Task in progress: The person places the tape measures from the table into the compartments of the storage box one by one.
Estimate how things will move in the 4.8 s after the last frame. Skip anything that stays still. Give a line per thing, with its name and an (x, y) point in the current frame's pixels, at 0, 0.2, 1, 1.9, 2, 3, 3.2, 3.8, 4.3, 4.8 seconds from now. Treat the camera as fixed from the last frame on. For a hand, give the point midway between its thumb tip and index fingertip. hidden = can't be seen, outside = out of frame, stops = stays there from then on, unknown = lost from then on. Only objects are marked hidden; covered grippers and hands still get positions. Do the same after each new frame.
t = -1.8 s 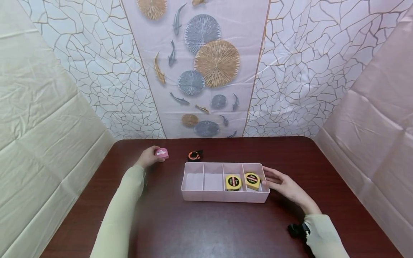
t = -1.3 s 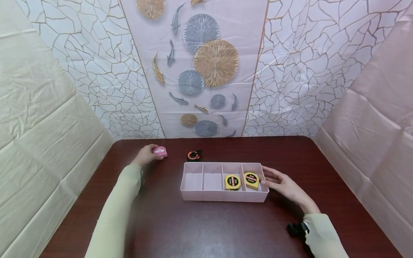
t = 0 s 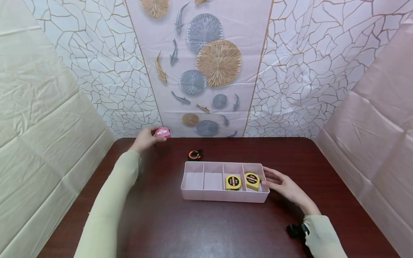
pink tape measure: (163, 133) (164, 128) (174, 118) (189, 110) (191, 110) (205, 119) (208, 123) (216, 137) (217, 145) (216, 151)
left hand: (168, 133) (169, 128) (180, 118) (195, 111) (196, 111) (211, 120) (214, 124) (221, 137) (222, 146) (221, 152)

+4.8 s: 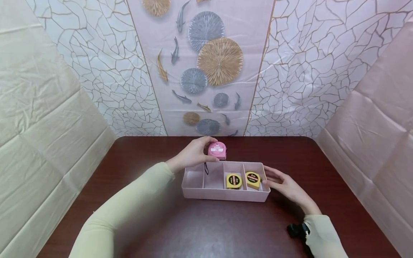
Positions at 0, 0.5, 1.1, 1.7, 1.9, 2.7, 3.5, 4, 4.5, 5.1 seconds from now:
pink tape measure: (217, 150) (215, 156) (214, 161) (212, 165) (212, 166) (212, 166) (215, 168) (216, 168) (215, 169) (217, 177)
left hand: (222, 151) (220, 157) (218, 162) (217, 165) (217, 166) (217, 167) (219, 168) stops

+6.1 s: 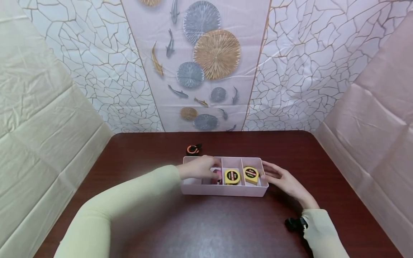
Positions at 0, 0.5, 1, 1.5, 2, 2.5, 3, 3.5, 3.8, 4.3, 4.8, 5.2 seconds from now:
left hand: (225, 173) (223, 176) (217, 175) (216, 175) (220, 167) (219, 152) (216, 140) (210, 135) (207, 137) (204, 141) (202, 147) (200, 147)

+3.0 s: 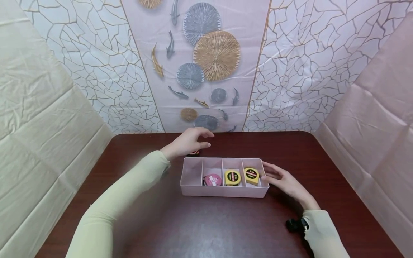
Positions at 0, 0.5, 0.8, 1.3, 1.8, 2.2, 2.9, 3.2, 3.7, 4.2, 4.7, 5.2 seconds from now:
left hand: (216, 141) (211, 135) (207, 138) (204, 142) (202, 148) (201, 148) (200, 149) (200, 149) (200, 150) stops

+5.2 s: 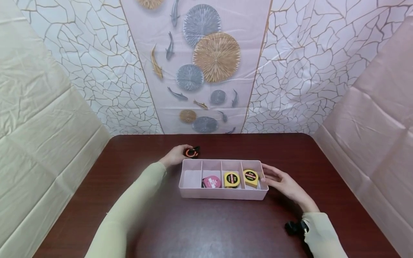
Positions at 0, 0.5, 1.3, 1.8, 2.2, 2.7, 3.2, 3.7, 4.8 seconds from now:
black and orange tape measure: (192, 153) (188, 155) (177, 150) (174, 141) (171, 135) (165, 125) (161, 110) (168, 104) (186, 109)
left hand: (197, 153) (193, 156) (185, 150) (181, 143) (179, 136) (173, 126) (169, 112) (177, 106) (195, 112)

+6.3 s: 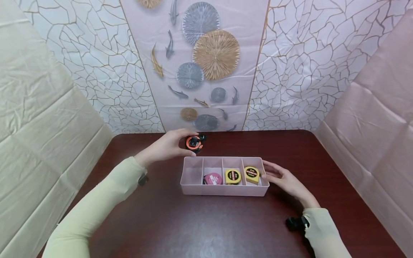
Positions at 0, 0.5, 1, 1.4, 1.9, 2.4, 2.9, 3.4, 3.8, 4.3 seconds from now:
black and orange tape measure: (194, 143) (196, 151) (197, 157) (197, 162) (195, 164) (195, 165) (195, 166) (193, 168) (193, 168) (194, 175)
left hand: (201, 145) (203, 153) (204, 158) (204, 163) (202, 164) (202, 166) (202, 167) (202, 168) (202, 169) (200, 165)

